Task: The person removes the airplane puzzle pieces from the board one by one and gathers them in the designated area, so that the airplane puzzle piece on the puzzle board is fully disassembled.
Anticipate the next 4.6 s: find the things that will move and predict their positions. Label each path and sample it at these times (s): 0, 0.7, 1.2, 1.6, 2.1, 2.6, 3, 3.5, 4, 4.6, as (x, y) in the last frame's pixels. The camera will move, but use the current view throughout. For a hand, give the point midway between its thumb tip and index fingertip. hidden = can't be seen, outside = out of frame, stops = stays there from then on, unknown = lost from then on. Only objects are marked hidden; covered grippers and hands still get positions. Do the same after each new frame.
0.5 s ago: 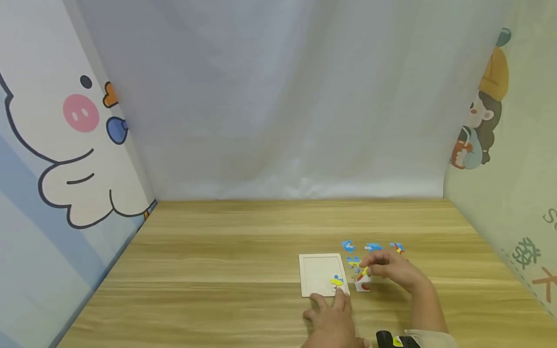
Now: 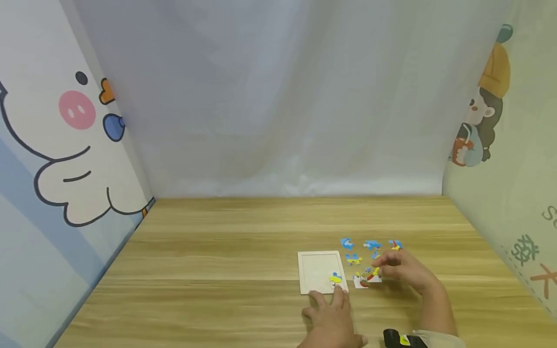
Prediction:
yellow, red and white puzzle piece: (373, 276) (388, 283) (389, 285) (388, 285) hidden hidden hidden hidden hidden hidden
left hand: (349, 308) (349, 307) (350, 309) (336, 297) (319, 277) (314, 277) (314, 282) stops
right hand: (367, 263) (381, 271) (381, 268) (371, 265) (359, 264) (346, 264) (339, 266) (332, 273) (332, 273) (337, 266)

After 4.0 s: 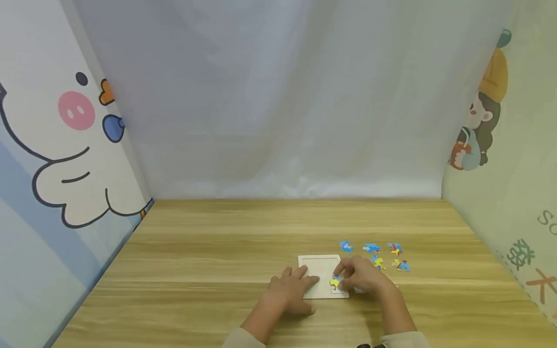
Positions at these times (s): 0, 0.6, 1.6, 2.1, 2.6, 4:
yellow, blue and white corner puzzle piece: (336, 283) (339, 278) (362, 278) (383, 278) (395, 282) (410, 284)
right hand: (331, 275) (335, 268) (354, 264) (373, 266) (384, 267) (399, 271)

